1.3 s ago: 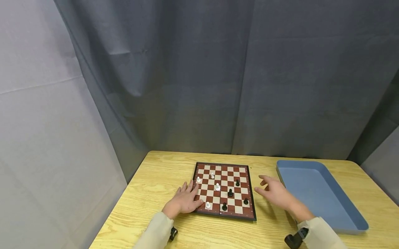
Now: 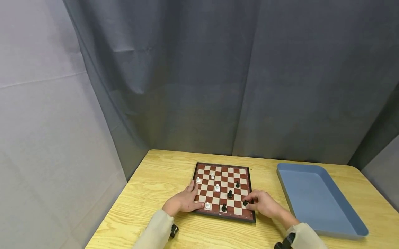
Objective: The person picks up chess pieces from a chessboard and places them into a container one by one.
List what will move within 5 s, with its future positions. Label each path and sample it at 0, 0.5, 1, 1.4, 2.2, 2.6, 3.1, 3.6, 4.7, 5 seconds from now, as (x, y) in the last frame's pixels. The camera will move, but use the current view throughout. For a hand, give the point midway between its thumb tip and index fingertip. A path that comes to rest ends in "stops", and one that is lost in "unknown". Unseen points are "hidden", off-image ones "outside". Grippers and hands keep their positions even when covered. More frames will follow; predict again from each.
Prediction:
small black chess pawn: (246, 203) (246, 203) (247, 198) (252, 189) (273, 175) (283, 173) (291, 173) (294, 177) (288, 184) (288, 184)
right hand: (248, 201) (248, 200) (251, 196) (255, 187) (275, 174) (285, 173) (292, 174) (298, 178) (287, 170) (274, 173)

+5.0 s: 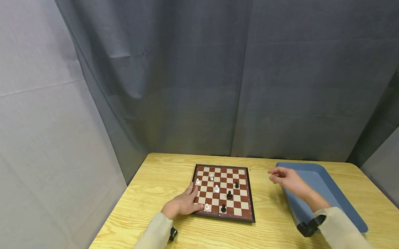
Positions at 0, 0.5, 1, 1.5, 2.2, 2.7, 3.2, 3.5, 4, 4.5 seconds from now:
slender black chess piece: (223, 209) (223, 209) (223, 209) (223, 209) (223, 209) (224, 208) (225, 206) (226, 205) (236, 198) (248, 190)
right hand: (272, 172) (254, 185) (238, 196) (230, 203) (227, 207) (227, 207) (229, 206) (231, 204) (240, 197) (251, 189)

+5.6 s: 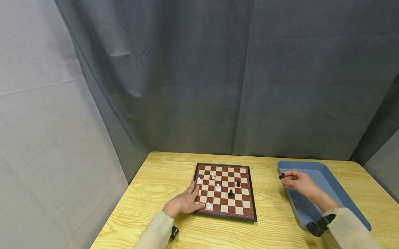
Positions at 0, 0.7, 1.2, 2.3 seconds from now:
slender black chess piece: (282, 176) (292, 177) (293, 187) (293, 187)
right hand: (284, 177) (295, 177) (298, 177) (256, 181)

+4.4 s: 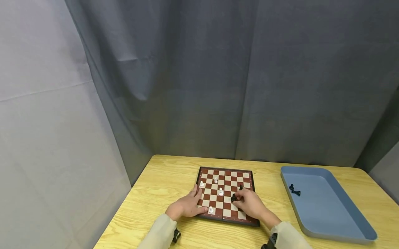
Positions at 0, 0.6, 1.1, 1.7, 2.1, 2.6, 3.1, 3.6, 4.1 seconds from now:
tall black chess piece: (234, 198) (235, 198) (239, 198) (247, 196) (256, 194) (274, 184) (291, 176) (303, 177) (304, 189)
right hand: (238, 198) (239, 198) (243, 196) (250, 195) (259, 193) (275, 183) (292, 176) (305, 176) (314, 176)

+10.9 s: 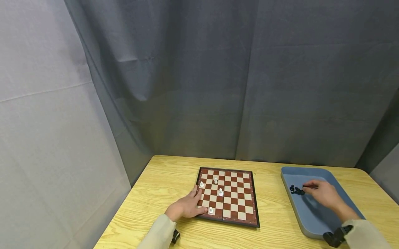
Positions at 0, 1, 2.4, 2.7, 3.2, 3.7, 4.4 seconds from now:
right hand: (305, 185) (273, 186) (226, 204) (222, 205) (218, 207) stops

